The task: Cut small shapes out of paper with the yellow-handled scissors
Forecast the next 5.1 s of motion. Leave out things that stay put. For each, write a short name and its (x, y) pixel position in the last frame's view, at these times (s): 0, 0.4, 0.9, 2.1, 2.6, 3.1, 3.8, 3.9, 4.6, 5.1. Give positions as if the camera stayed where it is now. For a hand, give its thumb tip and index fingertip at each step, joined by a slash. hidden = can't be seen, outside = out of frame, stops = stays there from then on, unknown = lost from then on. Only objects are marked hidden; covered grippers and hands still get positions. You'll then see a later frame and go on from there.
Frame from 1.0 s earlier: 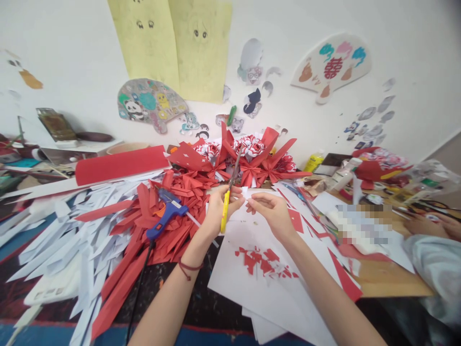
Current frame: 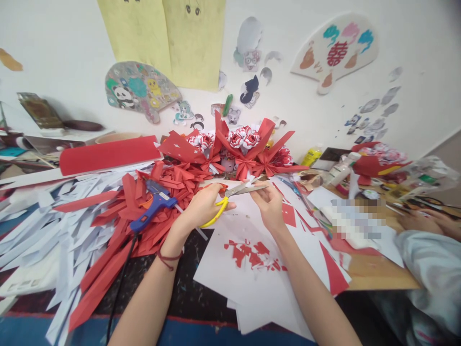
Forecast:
yellow-handled scissors: (230, 193) (229, 194) (229, 194) (237, 193) (239, 194) (238, 192) (229, 186) (229, 188) (221, 181) (222, 183)
small red-and-white paper cutout: (250, 182) (249, 183) (249, 183) (255, 183) (255, 183) (255, 182) (257, 185) (267, 181) (250, 191) (239, 198)
left hand: (234, 205)/(225, 196) (234, 206)/(224, 196) (235, 206)/(224, 197) (244, 202)/(233, 202) (247, 205)/(236, 206) (244, 199)/(234, 204) (234, 191)/(221, 181) (228, 190)/(217, 178) (229, 188)/(220, 184) (238, 195)/(230, 191)
right hand: (251, 190)/(253, 187) (250, 194)/(253, 191) (251, 195)/(252, 190) (255, 190)/(258, 189) (254, 189)/(257, 190) (256, 188)/(258, 188) (264, 186)/(263, 186) (271, 185)/(271, 185) (260, 187)/(257, 188) (242, 199)/(241, 200)

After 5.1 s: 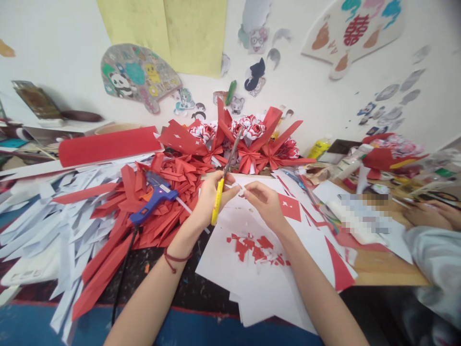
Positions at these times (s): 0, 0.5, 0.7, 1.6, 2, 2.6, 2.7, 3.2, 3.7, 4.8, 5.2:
yellow-handled scissors: (224, 175) (223, 173) (234, 179) (242, 188) (242, 188) (242, 189) (242, 189) (241, 189) (239, 188) stops
small red-and-white paper cutout: (242, 191) (249, 187) (261, 182) (258, 180) stops
left hand: (241, 188)/(233, 183) (239, 184)/(227, 177) (242, 188)/(231, 185) (249, 195)/(238, 192) (250, 195)/(238, 192) (250, 196)/(238, 194) (250, 196)/(237, 194) (249, 197)/(237, 194) (246, 198)/(235, 189) (242, 197)/(230, 187) (241, 197)/(229, 188)
right hand: (245, 192)/(244, 193) (252, 187)/(252, 186) (264, 181)/(263, 179) (261, 183)/(260, 182) (262, 183)/(260, 183) (262, 183)/(260, 183) (262, 184)/(261, 183) (262, 184)/(261, 183) (261, 186)/(262, 184) (262, 190)/(262, 188) (262, 191)/(262, 188)

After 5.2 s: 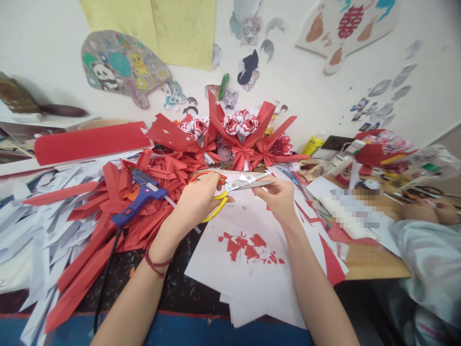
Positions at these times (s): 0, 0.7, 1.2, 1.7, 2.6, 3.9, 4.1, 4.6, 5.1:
yellow-handled scissors: (227, 187) (226, 190) (214, 175) (213, 173) (211, 171) (222, 177) (232, 184) (234, 187) (233, 188)
small red-and-white paper cutout: (249, 179) (252, 193) hidden hidden (225, 203) (248, 186) (254, 180) (256, 176) (257, 175)
left hand: (233, 195)/(220, 186) (231, 198)/(217, 194) (219, 181)/(205, 184) (217, 180)/(205, 183) (218, 179)/(207, 185) (233, 190)/(226, 182) (239, 194)/(233, 189) (243, 195)/(232, 191) (242, 196)/(232, 194)
right hand: (253, 188)/(254, 185) (249, 189)/(247, 187) (230, 214)/(230, 212) (220, 213)/(219, 214) (223, 203)/(222, 205) (250, 182)/(249, 183) (260, 178)/(260, 179) stops

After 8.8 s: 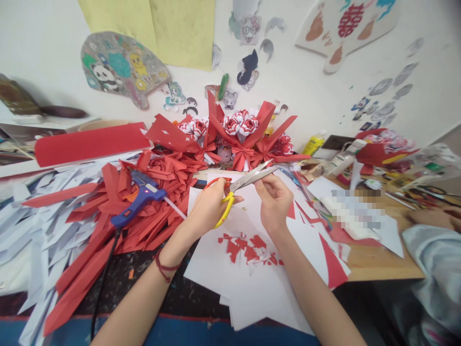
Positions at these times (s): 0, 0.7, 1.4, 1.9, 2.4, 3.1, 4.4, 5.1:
small red-and-white paper cutout: (257, 177) (258, 176) (259, 176) (259, 177) (259, 178) (258, 178) (256, 184) (254, 186)

